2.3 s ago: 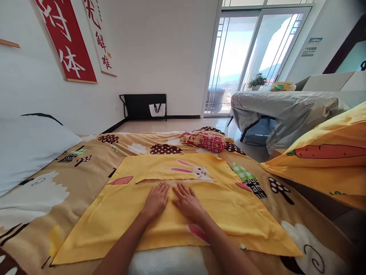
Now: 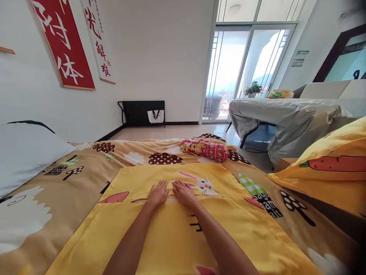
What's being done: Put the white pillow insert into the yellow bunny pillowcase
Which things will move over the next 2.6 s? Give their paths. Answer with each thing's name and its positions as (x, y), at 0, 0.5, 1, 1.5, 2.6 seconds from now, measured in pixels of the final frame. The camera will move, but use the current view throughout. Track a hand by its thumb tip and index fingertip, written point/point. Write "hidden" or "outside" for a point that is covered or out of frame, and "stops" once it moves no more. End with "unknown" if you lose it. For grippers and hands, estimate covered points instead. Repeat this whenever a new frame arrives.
yellow bunny pillowcase: (174, 218) (174, 218) (174, 218) (174, 218) (179, 197)
left hand: (165, 189)/(166, 181) (134, 180)/(136, 174) (138, 176)/(136, 170) (162, 181)/(162, 174) (173, 187)/(175, 180)
right hand: (177, 186)/(175, 181) (205, 173)/(204, 169) (208, 172)/(209, 166) (187, 180)/(186, 173) (167, 215)/(167, 215)

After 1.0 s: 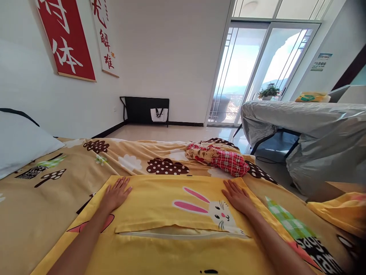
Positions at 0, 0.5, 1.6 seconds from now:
yellow bunny pillowcase: (174, 241) (174, 241) (180, 216)
left hand: (131, 188)/(129, 178) (161, 199)/(161, 188) (176, 211)/(179, 199)
right hand: (221, 190)/(222, 181) (195, 201)/(193, 189) (165, 257)/(165, 256)

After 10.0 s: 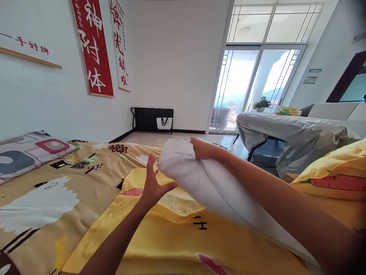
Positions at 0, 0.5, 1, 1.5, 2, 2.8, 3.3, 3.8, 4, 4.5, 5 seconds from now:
yellow bunny pillowcase: (172, 228) (172, 228) (172, 228) (172, 228) (179, 231) (165, 235) (160, 234) (162, 225) (164, 230) (165, 238) (151, 227)
white pillow insert: (240, 195) (237, 200) (245, 205) (242, 207) (250, 194) (247, 205) (241, 194) (236, 188) (239, 192) (247, 196) (241, 225)
left hand: (177, 184)/(155, 155) (179, 163)/(179, 160) (184, 174)/(183, 174) (167, 172)/(167, 164) (181, 226)/(179, 217) (155, 206)/(156, 212) (161, 180)/(165, 179) (157, 184)/(163, 179) (146, 198)/(156, 189) (161, 213)/(152, 217) (164, 190)/(162, 192)
right hand: (187, 156)/(184, 156) (189, 168)/(186, 151) (192, 188)/(194, 151) (191, 189)/(183, 176) (206, 163)/(203, 161) (180, 193)/(177, 189) (175, 198)/(173, 195) (174, 192)/(172, 190) (178, 190)/(171, 188) (175, 193)/(171, 186) (160, 190)/(162, 188)

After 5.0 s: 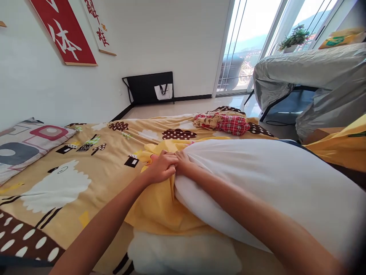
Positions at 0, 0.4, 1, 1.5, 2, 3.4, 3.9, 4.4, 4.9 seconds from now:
yellow bunny pillowcase: (163, 205) (158, 207) (154, 208) (175, 204) (169, 193) (165, 194) (161, 194) (164, 193) (157, 192)
white pillow insert: (266, 191) (266, 194) (270, 197) (284, 181) (292, 178) (287, 191) (276, 190) (267, 189) (254, 188)
left hand: (173, 165)/(170, 167) (168, 174)/(165, 179) (166, 173)/(162, 178) (164, 195)/(157, 196) (204, 185)/(198, 188) (234, 214)/(221, 211) (236, 212)/(233, 209) (190, 230)/(193, 225) (226, 223)/(223, 223)
right hand: (168, 164)/(170, 161) (170, 180)/(172, 160) (181, 197)/(176, 178) (204, 179)/(180, 177) (198, 175)/(189, 178) (223, 201)/(220, 207) unknown

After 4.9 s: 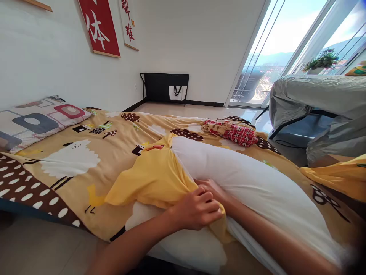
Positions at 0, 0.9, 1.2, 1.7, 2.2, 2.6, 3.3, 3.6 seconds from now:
yellow bunny pillowcase: (160, 180) (171, 185) (185, 184) (197, 192) (195, 188) (197, 198) (212, 190) (212, 192)
white pillow insert: (252, 191) (254, 189) (260, 190) (263, 198) (267, 208) (275, 184) (269, 204) (277, 215)
left hand: (220, 214)/(218, 214) (145, 170)/(147, 168) (141, 157)/(145, 157) unknown
right hand: (193, 191)/(196, 197) (199, 192)/(191, 187) (232, 182)/(225, 175) (165, 131)/(154, 131) (160, 133)/(160, 136) (153, 152)/(159, 145) (175, 130)/(170, 134) (167, 124)/(170, 128)

